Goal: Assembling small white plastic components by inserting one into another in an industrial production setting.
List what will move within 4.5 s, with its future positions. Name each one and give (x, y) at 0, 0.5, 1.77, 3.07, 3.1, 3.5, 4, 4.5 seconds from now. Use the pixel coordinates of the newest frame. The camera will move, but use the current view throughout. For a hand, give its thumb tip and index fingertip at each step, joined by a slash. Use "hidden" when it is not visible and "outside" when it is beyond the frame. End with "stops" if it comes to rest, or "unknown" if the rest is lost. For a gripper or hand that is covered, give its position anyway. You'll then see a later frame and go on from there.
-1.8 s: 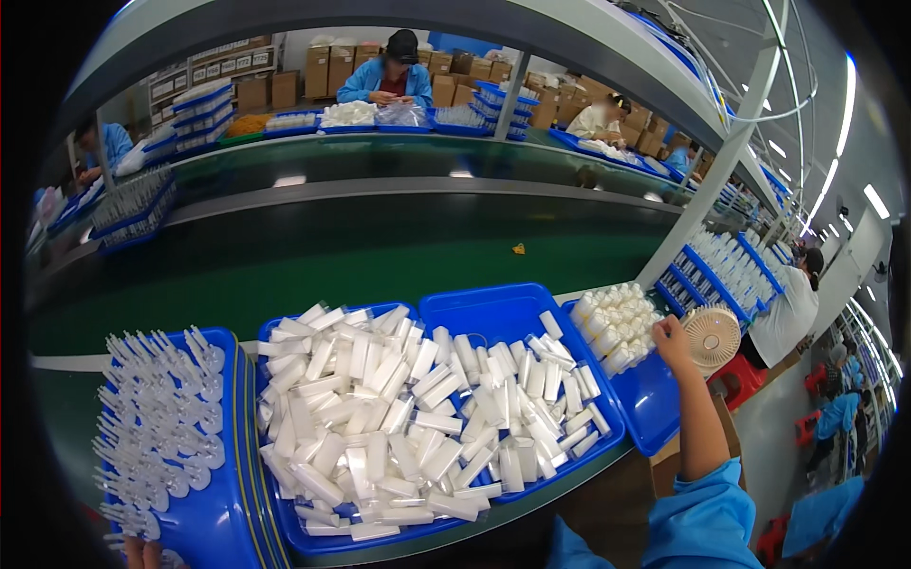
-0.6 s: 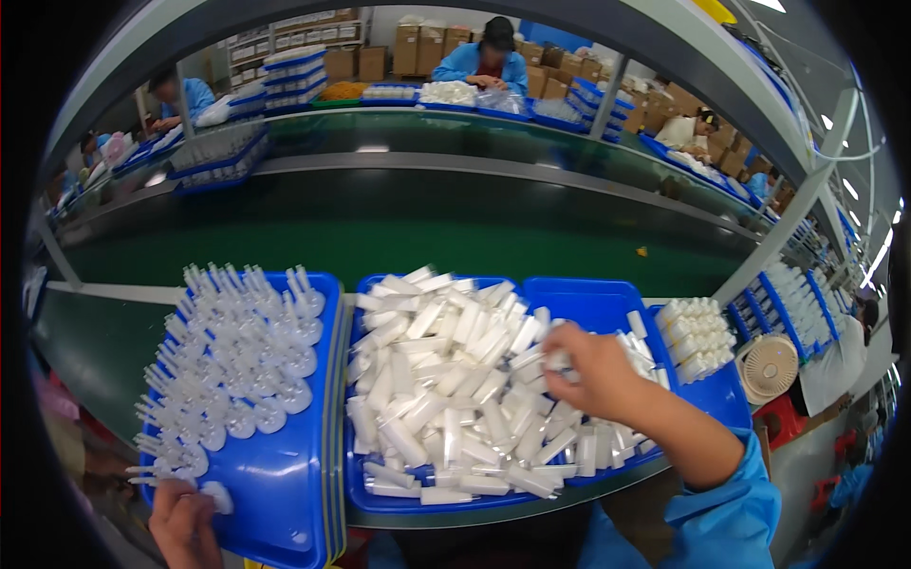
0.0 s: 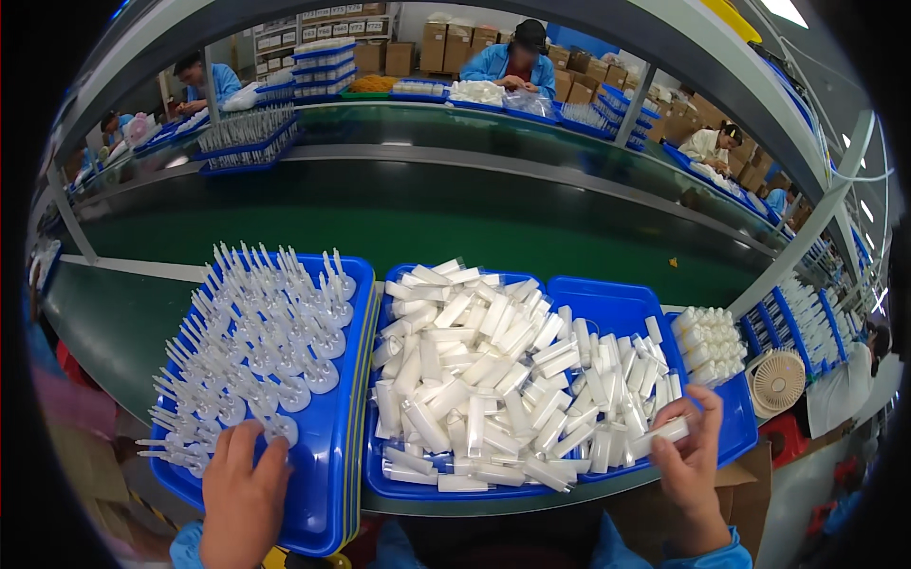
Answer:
clear pronged plastic base: (290, 393) (290, 393) (508, 513) (490, 517) (492, 517) (512, 515) (518, 528) (517, 546)
white plastic tube: (662, 435) (603, 456) (566, 455) (522, 484) (526, 484) (549, 491) (551, 510) (551, 503)
white plastic tube: hidden hidden hidden (530, 361) (530, 370) (552, 440) (567, 467) (542, 510)
left hand: (283, 478)/(282, 449) (277, 452)/(282, 421) (521, 518)/(518, 507) (497, 523)/(491, 507) (499, 520)/(494, 506) (518, 518)/(521, 512) (518, 533)/(525, 533) (523, 550)/(520, 532)
right hand: (654, 441)/(687, 386) (598, 459)/(601, 418) (568, 451)/(568, 433) (542, 370)/(524, 349) (543, 378)/(525, 357) (556, 446)/(553, 431) (583, 492)/(566, 475) (561, 546)/(530, 526)

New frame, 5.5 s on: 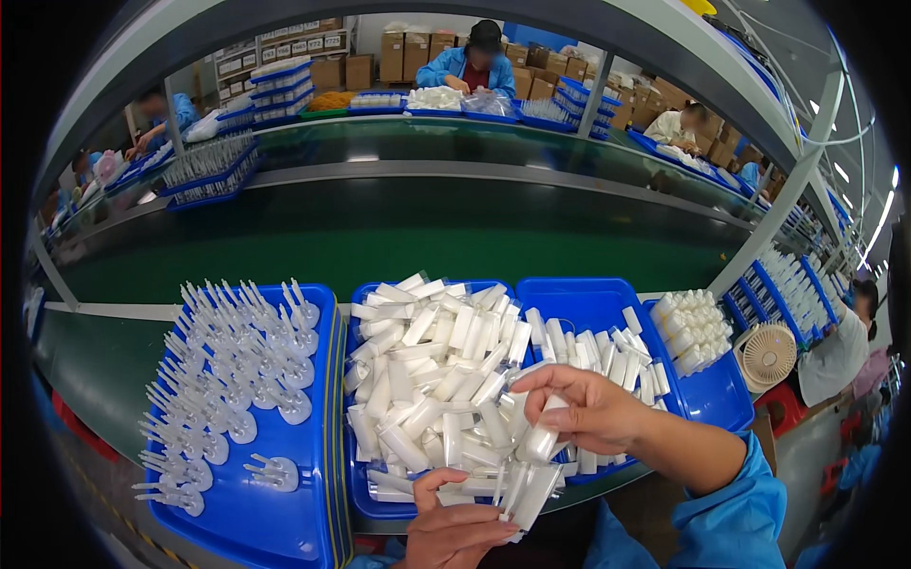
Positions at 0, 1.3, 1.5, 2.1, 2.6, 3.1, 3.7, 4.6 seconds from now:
clear pronged plastic base: (508, 529) (504, 537) (508, 537) (524, 526) (528, 528) (546, 558) stops
white plastic tube: (515, 488) (512, 493) (515, 492) (531, 485) (536, 489) hidden hidden hidden
white plastic tube: (542, 430) (496, 494) (503, 491) (514, 485) (519, 488) (550, 517) (570, 553) hidden
white plastic tube: hidden hidden (526, 371) (553, 420) (557, 436) (599, 484) (606, 554) hidden
left hand: (513, 535)/(509, 529) (507, 541)/(494, 528) (511, 541)/(494, 528) (531, 532)/(529, 522) (531, 533)/(533, 525) (551, 561)/(557, 559) outside/(553, 506) outside/(567, 550)
right hand: (546, 417)/(516, 388) (546, 453)/(517, 419) (550, 380)/(519, 359) (556, 421)/(523, 366) (558, 431)/(524, 389) (597, 476)/(575, 442) (602, 565)/(591, 538) (654, 399)/(654, 394)

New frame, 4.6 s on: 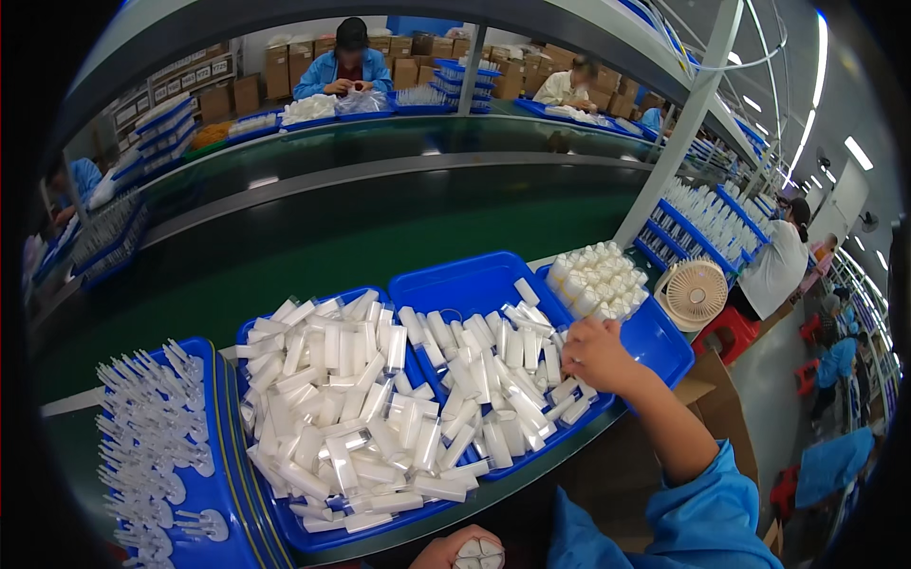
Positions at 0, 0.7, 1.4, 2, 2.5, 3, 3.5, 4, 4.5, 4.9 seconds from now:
clear pronged plastic base: (480, 558) (423, 567) (421, 565) (658, 319) (642, 296) hidden hidden hidden hidden hidden
clear pronged plastic base: (205, 525) (205, 525) (205, 525) (205, 525) (205, 525) (190, 509) outside (426, 546) (436, 539) (441, 543)
white plastic tube: hidden hidden hidden hidden hidden hidden (450, 301) (460, 431) (458, 454) (471, 483)
thin rubber band: hidden (481, 534) (455, 544) hidden hidden hidden hidden hidden hidden hidden
left hand: outside/(499, 553) outside (458, 551)/(328, 496) outside (209, 549)/(193, 523) (217, 547)/(199, 521) outside (440, 557)/(433, 549) (448, 546)/(444, 538) (453, 552)/(453, 549)
right hand: (571, 368)/(568, 363) (507, 507)/(505, 509) (533, 524)/(474, 486) (658, 338)/(671, 315) (645, 281)/(652, 285) (505, 327)/(496, 309) (447, 311)/(443, 293) (450, 432)/(434, 401) (446, 440)/(418, 415) (463, 483)/(463, 470)

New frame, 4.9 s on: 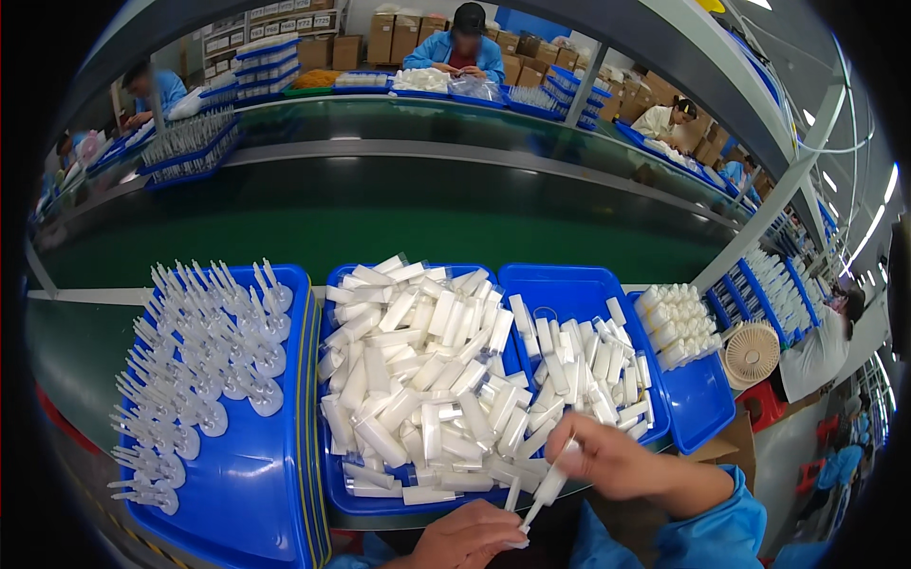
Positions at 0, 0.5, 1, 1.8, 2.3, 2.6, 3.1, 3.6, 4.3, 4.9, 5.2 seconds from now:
clear pronged plastic base: (514, 528) (492, 524) (495, 520) (501, 516) (496, 538) (460, 516) (481, 516) (490, 516) (499, 545) stops
white plastic tube: (557, 474) (512, 492) (512, 483) (530, 495) (523, 520) (475, 478) (504, 481) (519, 484) hidden hidden hidden
white plastic tube: (520, 314) (522, 314) (530, 351) (546, 430) (514, 504) (467, 482) (490, 477) (497, 477) (496, 499) (486, 509) (487, 499)
white plastic tube: hidden hidden hidden hidden hidden hidden (500, 390) (533, 435) (527, 513) (515, 525) (522, 509)
left hand: (518, 539)/(521, 535) (497, 528)/(488, 513) (496, 523)/(500, 513) (502, 519)/(508, 511) (497, 539)/(493, 523) (475, 519)/(461, 505) (481, 522)/(484, 514) (492, 521)/(498, 517) (496, 554)/(512, 557) (490, 558)/(502, 563) (486, 549)/(503, 556)
right hand: (551, 471)/(551, 460) (516, 350)/(521, 321) (537, 347)/(527, 340) (539, 423)/(532, 416) (521, 518)/(520, 501) (490, 373)/(468, 354) (509, 387)/(487, 380) (537, 427)/(511, 430) (556, 492)/(545, 490) (536, 504)/(525, 502) (539, 481)/(528, 480)

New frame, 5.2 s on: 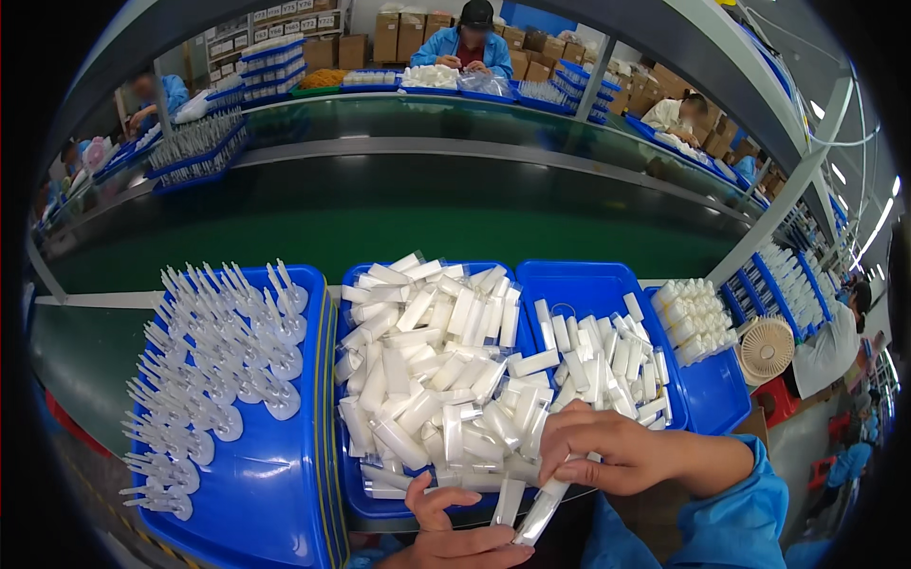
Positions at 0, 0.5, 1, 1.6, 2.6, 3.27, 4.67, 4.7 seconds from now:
clear pronged plastic base: (512, 546) (516, 540) (508, 526) (525, 522) (529, 547) (542, 546) (499, 529) (499, 527)
white plastic tube: hidden hidden (538, 482) (561, 483) (582, 518) hidden hidden hidden
white plastic tube: (508, 502) (519, 503) (525, 482) (540, 481) (565, 504) hidden hidden hidden
white plastic tube: (542, 511) (539, 520) (511, 481) (523, 480) (551, 505) (555, 501) hidden hidden
white plastic tube: hidden hidden (522, 365) (567, 405) (605, 484) (588, 504) hidden hidden
left hand: (505, 551)/(522, 557) (522, 541)/(511, 526) (517, 531)/(502, 520) (541, 534)/(539, 524) (548, 551)/(548, 553) (556, 548)/(548, 526) stops
right hand: (560, 482)/(548, 481) (545, 516)/(533, 516) (537, 371)/(524, 350) (565, 411)/(550, 334) (600, 490)/(585, 452) (587, 503)/(568, 461) (665, 364)/(669, 364) (665, 362)/(669, 361)

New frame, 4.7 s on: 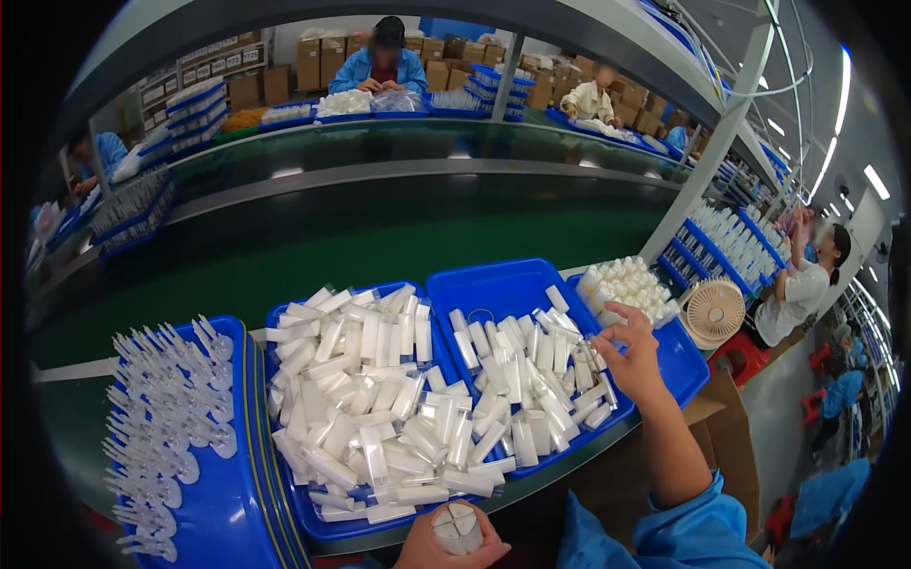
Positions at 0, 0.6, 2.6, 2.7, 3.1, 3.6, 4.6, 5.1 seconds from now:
clear pronged plastic base: (458, 536) (452, 546) (631, 354) stops
clear pronged plastic base: (152, 548) (152, 548) hidden (179, 565) (403, 560) (459, 532) (417, 541) (414, 533)
white plastic tube: hidden hidden hidden (493, 355) (495, 335) (484, 448) (432, 502) (436, 495)
thin rubber band: (592, 346) (500, 501) hidden hidden hidden hidden hidden hidden
left hand: (505, 549)/(492, 528) (487, 553)/(458, 485) unknown
right hand: (595, 348)/(599, 347) (626, 397)/(606, 431) (507, 388)/(506, 347) (494, 381)/(489, 341) (487, 353)/(475, 310) (484, 421)/(457, 414) (407, 399)/(367, 380) (422, 369)/(405, 362)

